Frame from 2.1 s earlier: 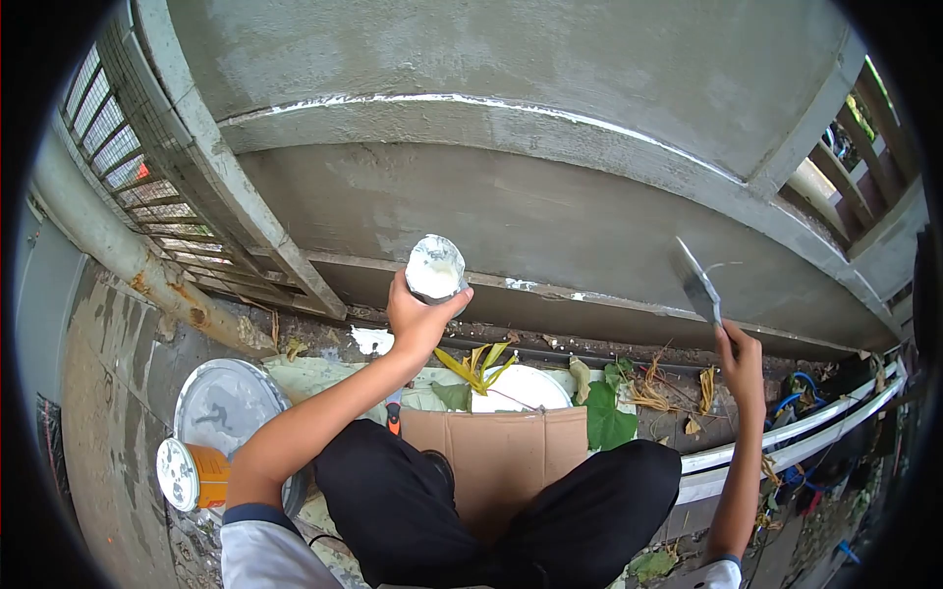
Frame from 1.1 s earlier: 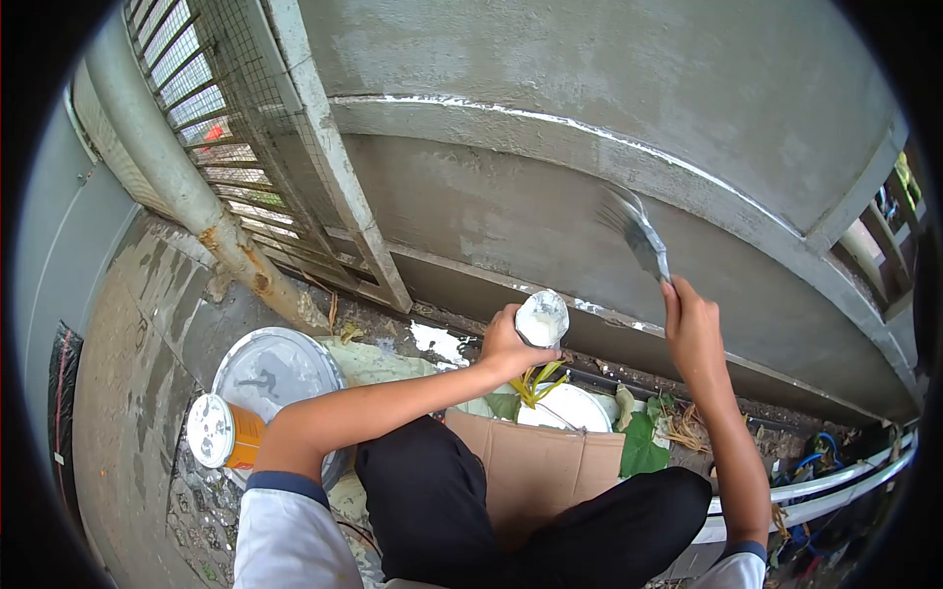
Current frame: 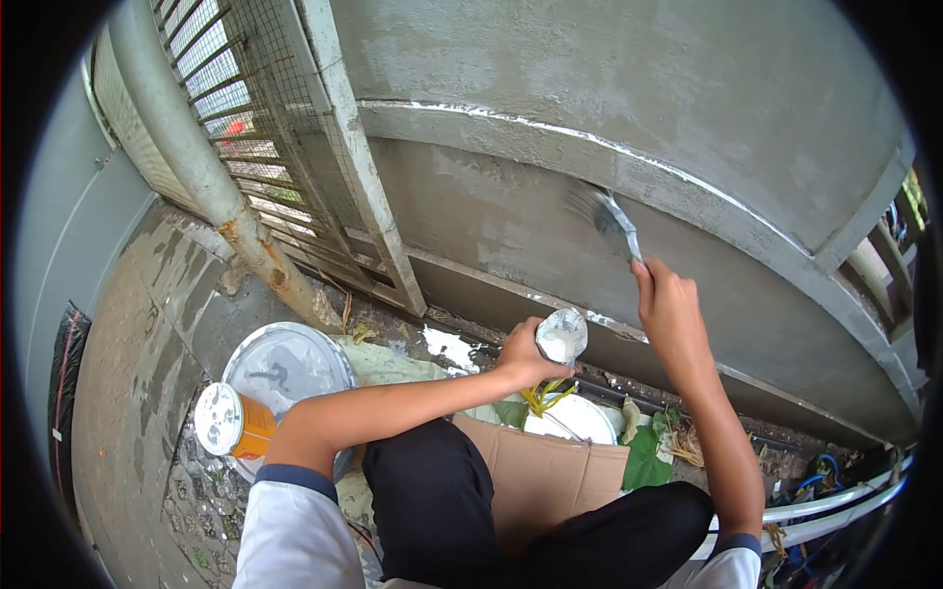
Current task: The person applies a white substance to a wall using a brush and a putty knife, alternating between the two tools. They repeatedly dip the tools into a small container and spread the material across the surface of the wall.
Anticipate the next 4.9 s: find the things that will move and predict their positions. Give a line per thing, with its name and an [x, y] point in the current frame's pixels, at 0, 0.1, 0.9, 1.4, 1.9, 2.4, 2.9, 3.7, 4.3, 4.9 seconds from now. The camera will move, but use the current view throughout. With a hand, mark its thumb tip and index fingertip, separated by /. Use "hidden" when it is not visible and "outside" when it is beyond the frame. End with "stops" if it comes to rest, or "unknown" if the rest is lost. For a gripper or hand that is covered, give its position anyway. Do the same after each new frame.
gray paintbrush: [617, 227] [629, 244] [608, 245] [527, 193] [591, 273] [515, 200] [523, 209] [523, 198] [462, 189] [546, 236]
right hand: [638, 262]/[643, 274] [656, 277]/[660, 295] [642, 280]/[641, 291] [551, 222]/[559, 229] [640, 311]/[637, 343] [563, 257]/[534, 214] [581, 268]/[551, 232] [569, 255]/[540, 219] [526, 233]/[494, 204] [605, 284]/[579, 256]

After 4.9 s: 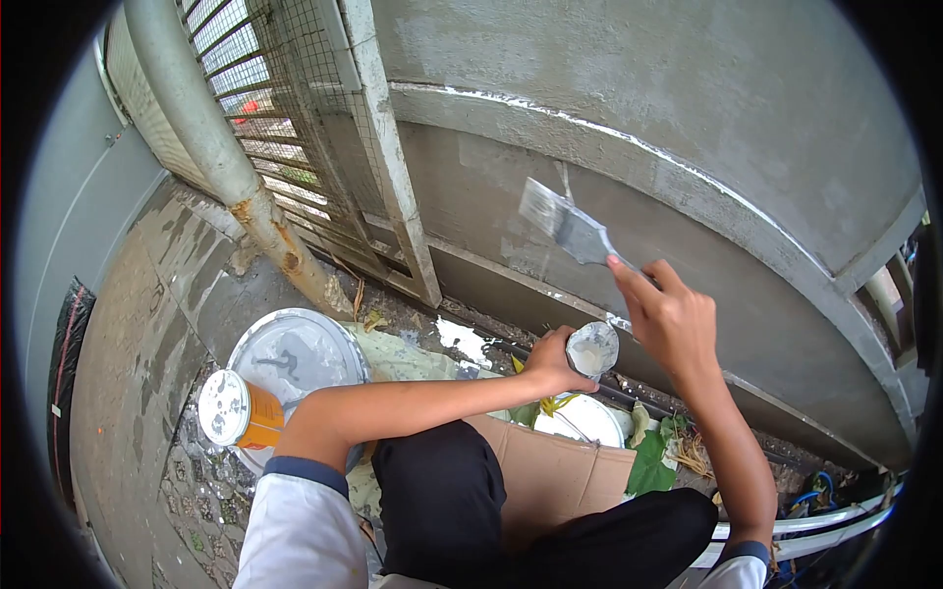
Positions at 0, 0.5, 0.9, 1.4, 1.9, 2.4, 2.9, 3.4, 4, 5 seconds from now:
small gray cut-bottle paint container: [591, 350] [585, 361] [589, 368] [593, 371] [590, 369] [587, 373] [585, 371] [577, 367] [581, 369] [599, 394]
gray paintbrush: [582, 237] [585, 234] [485, 217] [597, 256] [653, 246] [617, 225] [796, 342] [700, 252] [776, 358] [663, 315]
left hand: [594, 387]/[576, 339] [580, 394]/[566, 344] [587, 399]/[576, 343] [584, 405]/[577, 355] [583, 403]/[574, 354] [585, 410]/[577, 356] [586, 406]/[574, 354] [578, 405]/[570, 356] [582, 403]/[571, 357] [582, 426]/[594, 373]
right hand: [637, 291]/[615, 261] [630, 287]/[608, 256] [535, 258]/[506, 230] [645, 313]/[625, 279] [697, 297]/[679, 272] [677, 275]/[654, 250] [803, 389]/[805, 373] [732, 307]/[720, 280] [789, 405]/[792, 388] [700, 362]/[692, 343]

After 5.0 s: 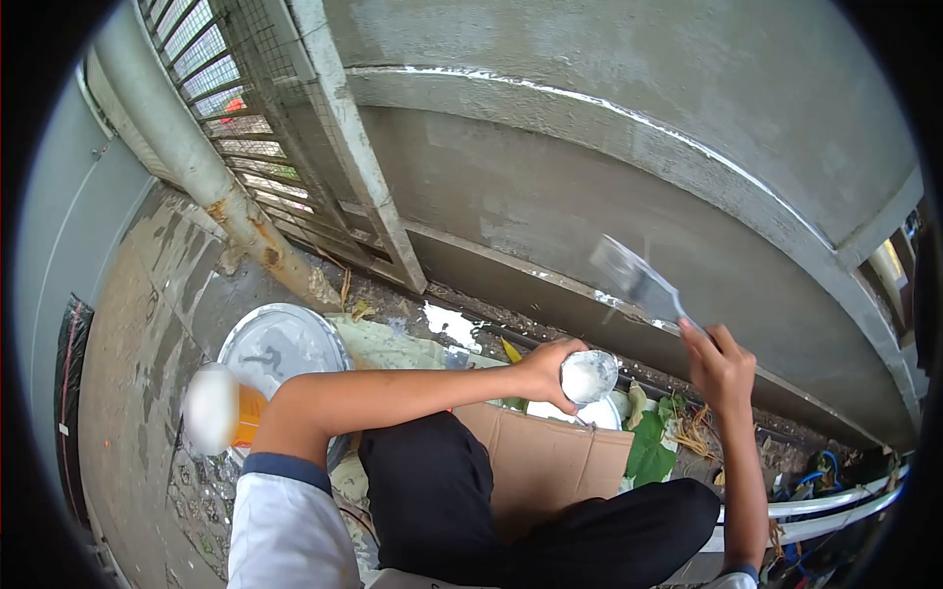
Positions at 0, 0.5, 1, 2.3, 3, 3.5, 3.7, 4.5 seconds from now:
small gray cut-bottle paint container: [588, 377] [580, 372] [588, 376] [550, 343] [534, 303] [547, 306] [547, 308] [501, 265]
gray paintbrush: [651, 292] [522, 197] [573, 239] [570, 235] [636, 322] [606, 322] [598, 323] [580, 283]
left hand: [571, 411]/[582, 355] [562, 409]/[572, 353] [570, 414]/[586, 352] [544, 377]/[538, 324] [523, 327]/[525, 281] [537, 326]/[543, 281] [540, 328]/[547, 284] [518, 291]/[482, 264]
right hand: [694, 342]/[683, 322] [573, 256]/[549, 219] [643, 303]/[611, 266] [610, 271]/[605, 248] [677, 339]/[678, 318] [644, 340]/[644, 322] [634, 342]/[635, 324] [620, 309]/[627, 295]

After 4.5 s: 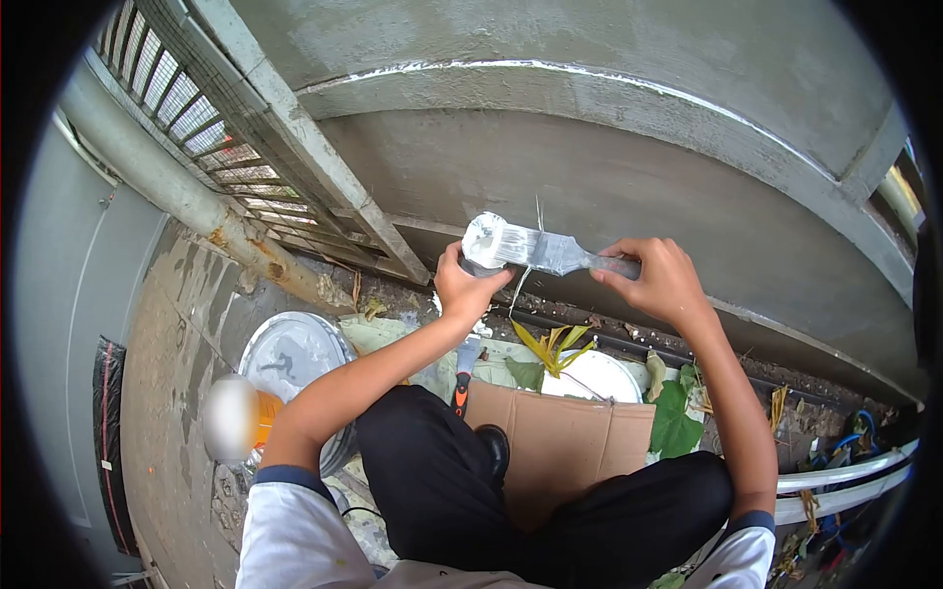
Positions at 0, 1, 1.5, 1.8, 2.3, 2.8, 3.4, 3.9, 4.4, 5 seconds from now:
small gray cut-bottle paint container: [485, 246] hidden hidden hidden [474, 242] [462, 235] [384, 222] [384, 219] [296, 224] [319, 216]
gray paintbrush: [556, 253] hidden hidden hidden [556, 250] [538, 246] [494, 215] [546, 249] [424, 193] [434, 213]

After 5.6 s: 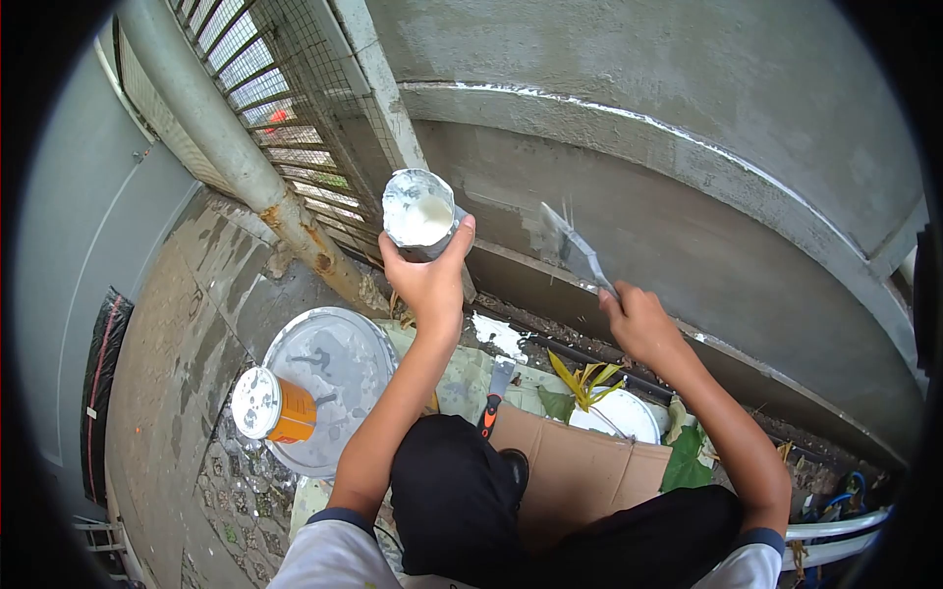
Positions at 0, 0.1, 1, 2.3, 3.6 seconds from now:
small gray cut-bottle paint container: [420, 216] [425, 215] [453, 220] [474, 217] hidden
gray paintbrush: [579, 255] [536, 252] [512, 255] [544, 273] hidden
left hand: [469, 217]/[418, 212] [473, 216]/[422, 211] [496, 228]/[447, 214] [516, 226]/[465, 206] unknown
right hand: [602, 286]/[611, 302] [565, 280]/[576, 296] [538, 280]/[552, 293] [566, 299]/[575, 313] unknown

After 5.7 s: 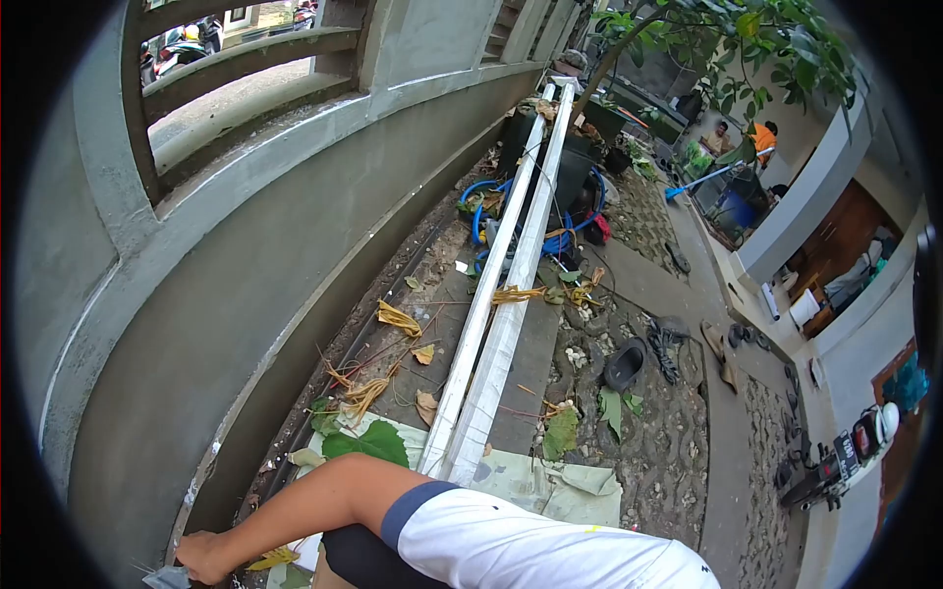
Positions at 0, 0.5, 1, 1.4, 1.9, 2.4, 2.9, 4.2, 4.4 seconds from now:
gray paintbrush: hidden hidden outside [172, 584] [169, 585] [167, 584] [167, 584] [126, 560] [152, 506]

